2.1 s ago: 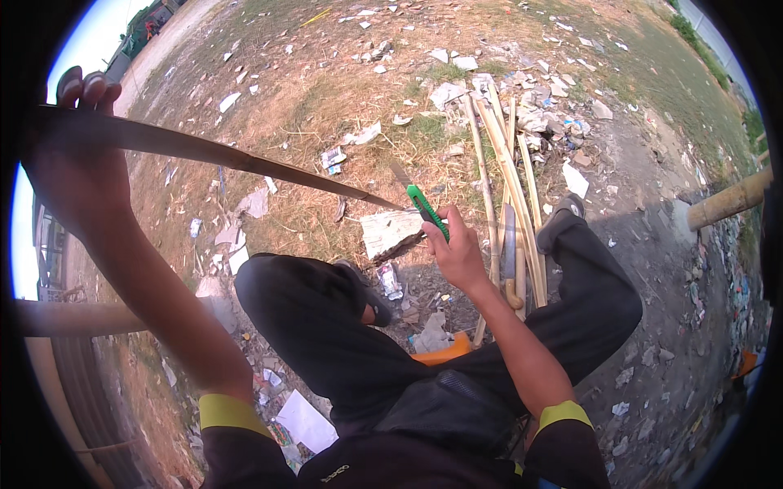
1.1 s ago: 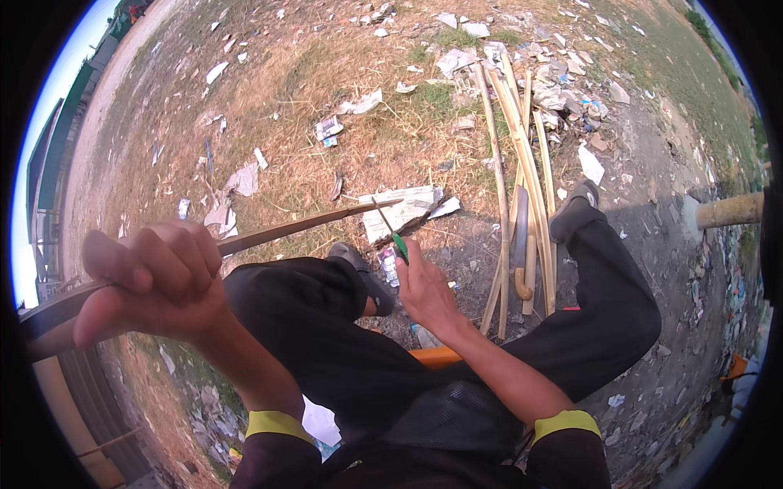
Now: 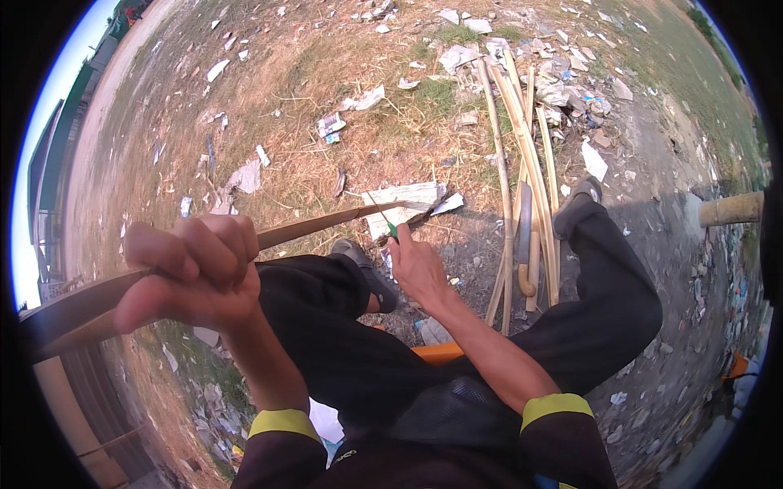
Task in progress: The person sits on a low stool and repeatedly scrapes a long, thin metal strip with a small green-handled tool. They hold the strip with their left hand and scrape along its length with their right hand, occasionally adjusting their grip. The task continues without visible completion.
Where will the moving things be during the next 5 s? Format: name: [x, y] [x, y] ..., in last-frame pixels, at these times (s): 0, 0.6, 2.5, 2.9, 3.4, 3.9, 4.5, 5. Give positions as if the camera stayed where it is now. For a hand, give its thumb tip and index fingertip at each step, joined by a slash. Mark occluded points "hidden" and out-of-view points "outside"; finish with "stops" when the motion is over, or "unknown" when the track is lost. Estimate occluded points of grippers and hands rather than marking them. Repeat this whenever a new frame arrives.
long thin bamboo strip: [272, 236] [249, 238] [307, 225] [271, 230] [297, 239] [302, 236] [291, 249] [307, 231]
green-handled utility knife: [394, 231] [399, 226] [414, 218] [411, 211] [383, 237] [398, 230] [379, 222] [401, 210]
left hand: [119, 320]/[180, 261] [118, 299]/[180, 257] [159, 317]/[239, 263] [135, 292]/[198, 261] [158, 325]/[226, 278] [165, 335]/[236, 281] [153, 327]/[220, 285] [159, 285]/[233, 248]
right hand: [393, 242]/[403, 239] [395, 232]/[404, 226] [416, 225]/[422, 220] [407, 222]/[417, 220] [381, 246]/[391, 247] [392, 236]/[402, 238] [379, 232]/[390, 232] [399, 223]/[407, 223]

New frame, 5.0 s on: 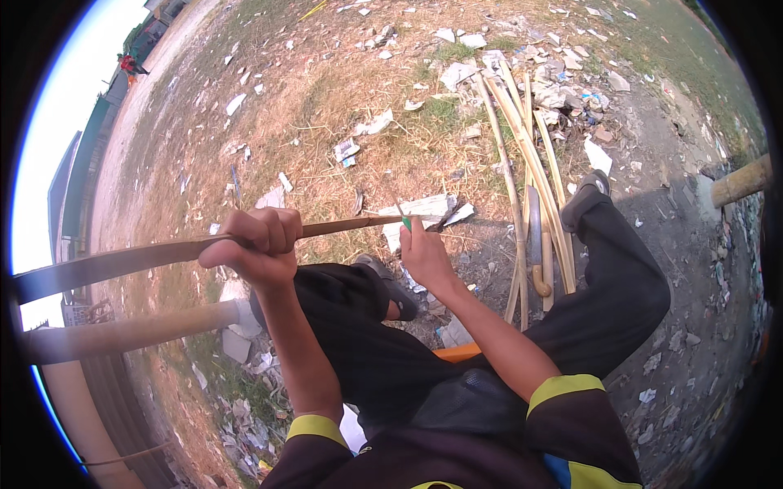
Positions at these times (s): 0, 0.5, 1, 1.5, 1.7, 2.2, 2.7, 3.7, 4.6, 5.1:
long thin bamboo strip: [312, 230] [313, 233] [317, 235] [324, 239] [317, 235] [314, 230] [204, 256] [302, 245] [297, 243] [293, 235]
green-handled utility knife: [406, 222] [388, 241] [398, 239] [417, 239] [418, 234] [421, 233] [433, 232] [386, 243] [398, 239] [399, 231]
left hand: [196, 268]/[255, 247] [197, 279]/[257, 257] [198, 285]/[261, 261] [222, 270]/[266, 270] [214, 263]/[263, 266] [205, 250]/[254, 258] [209, 244]/[256, 252] [231, 237]/[247, 273] [215, 222]/[233, 259] [211, 208]/[233, 253]
right hand: [404, 233]/[413, 234] [391, 248]/[403, 249] [399, 245]/[409, 247] [411, 243]/[420, 245] [415, 239]/[423, 241] [418, 237]/[425, 237] [429, 237]/[436, 236] [390, 245]/[398, 257] [400, 237]/[409, 248] [402, 232]/[407, 239]

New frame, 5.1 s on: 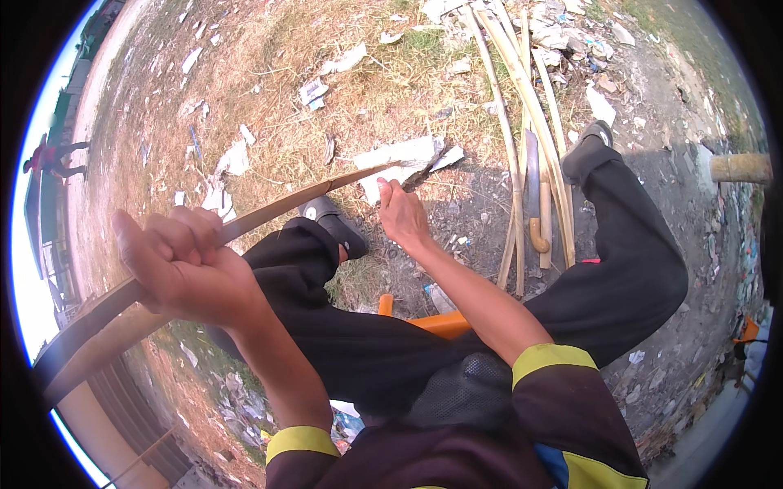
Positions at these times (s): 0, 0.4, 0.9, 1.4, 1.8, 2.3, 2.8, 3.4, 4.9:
long thin bamboo strip: [239, 226] [232, 221] [235, 219] [230, 226] [246, 233] [262, 251] [267, 239] [259, 219] [243, 203]
green-handled utility knife: [382, 182] [385, 178] [398, 174] [396, 170] [416, 180] [368, 214] [378, 202] [407, 190] [385, 183]
left hand: [122, 217]/[164, 270] [113, 210]/[160, 264] [111, 205]/[157, 264] [114, 216]/[156, 267] [130, 235]/[167, 278] [180, 272]/[192, 300] [163, 253]/[182, 291] [151, 198]/[173, 246] [125, 175]/[152, 228]
right hand: [385, 184]/[391, 191] [389, 174]/[393, 183] [399, 173]/[405, 184] [403, 174]/[408, 184] [416, 180]/[427, 187] [369, 221]/[378, 224] [376, 207]/[386, 216] [407, 196]/[413, 205] [385, 184]/[391, 194]

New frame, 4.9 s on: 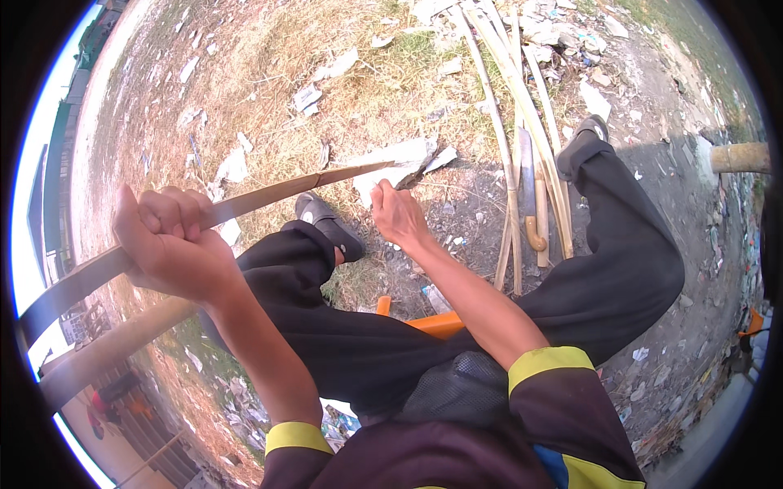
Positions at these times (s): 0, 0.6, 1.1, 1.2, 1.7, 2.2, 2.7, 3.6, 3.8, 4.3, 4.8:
long thin bamboo strip: [229, 209] [227, 208] [219, 218] [221, 227] [231, 243] [229, 237] [234, 234] [232, 230] [235, 226] [242, 234] [245, 225]
green-handled utility knife: [377, 185] [390, 175] [414, 182] [417, 171] [350, 207] [352, 205] [357, 198] [372, 192] [345, 194] [415, 219] [363, 194]
left hand: [122, 186]/[147, 233] [119, 191]/[146, 245] [124, 215]/[149, 255] [131, 226]/[156, 263] [157, 262]/[170, 286] [152, 255]/[163, 279] [150, 248]/[165, 280] [148, 243]/[160, 270] [152, 239]/[161, 267] [162, 237]/[171, 272] [160, 237]/[168, 266]
right hand: [377, 186]/[384, 195] [389, 174]/[396, 183] [411, 180]/[420, 188] [412, 174]/[421, 181] [351, 209]/[360, 229] [349, 208]/[354, 224] [357, 195]/[366, 217] [367, 193]/[374, 215] [344, 198]/[347, 217] [413, 214]/[420, 238] [366, 197]/[371, 218]

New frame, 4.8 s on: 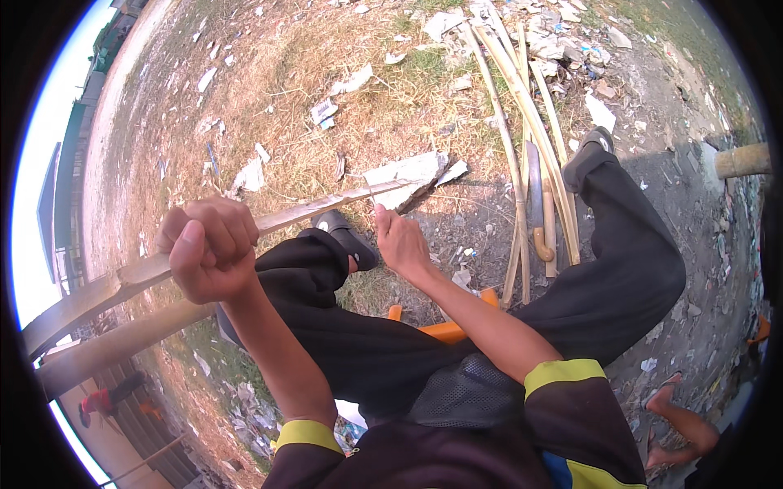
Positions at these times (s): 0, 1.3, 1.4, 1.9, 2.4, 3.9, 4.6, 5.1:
long thin bamboo strip: [270, 222] [252, 226] [251, 226] [251, 225] [251, 220] [254, 220] [255, 216] [240, 217]
green-handled utility knife: [376, 205] [396, 196] [396, 198] [368, 205] [382, 199] [430, 206] [405, 190] [410, 186]
right hand: [378, 208]/[383, 229] [393, 201]/[388, 213] [392, 203]/[391, 214] [369, 216]/[380, 213] [385, 211]/[393, 206] [420, 206]/[427, 202] [407, 197]/[414, 195] [409, 193]/[414, 191]

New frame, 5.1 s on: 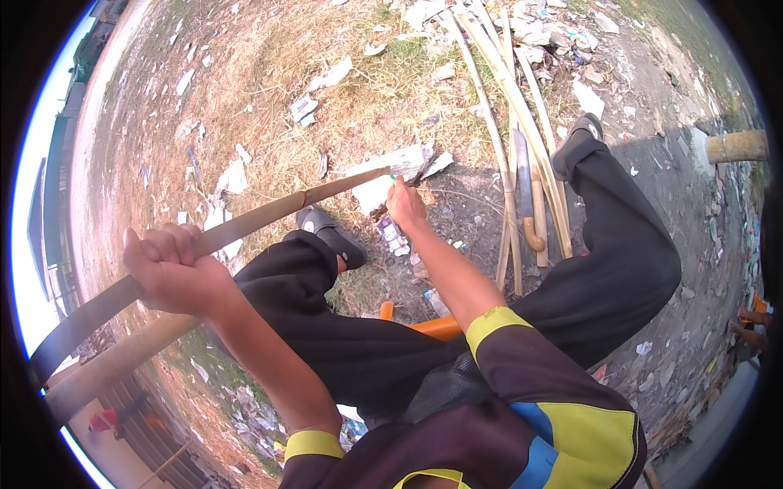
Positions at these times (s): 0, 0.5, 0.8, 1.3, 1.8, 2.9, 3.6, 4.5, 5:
long thin bamboo strip: [218, 237] [219, 238] [241, 251] [244, 269] [252, 258] [267, 257] [256, 266] [260, 258] [252, 252]
green-handled utility knife: [394, 180] [406, 180] [368, 188] [329, 235] [327, 241] [423, 203] [352, 231] [321, 247] [363, 214]
left hand: [128, 231]/[158, 274] [134, 230]/[159, 266] [172, 253]/[181, 286] [192, 281]/[194, 303] [188, 258]/[195, 291] [204, 261]/[210, 292] [191, 287]/[196, 308] [165, 232]/[198, 274] [154, 236]/[188, 271]
right hand: [393, 188]/[398, 185] [408, 186]/[414, 182] [373, 198]/[379, 187] [328, 248]/[339, 244] [336, 257]/[344, 246] [423, 214]/[431, 211] [355, 241]/[365, 235] [319, 259]/[330, 248] [357, 224]/[366, 219]

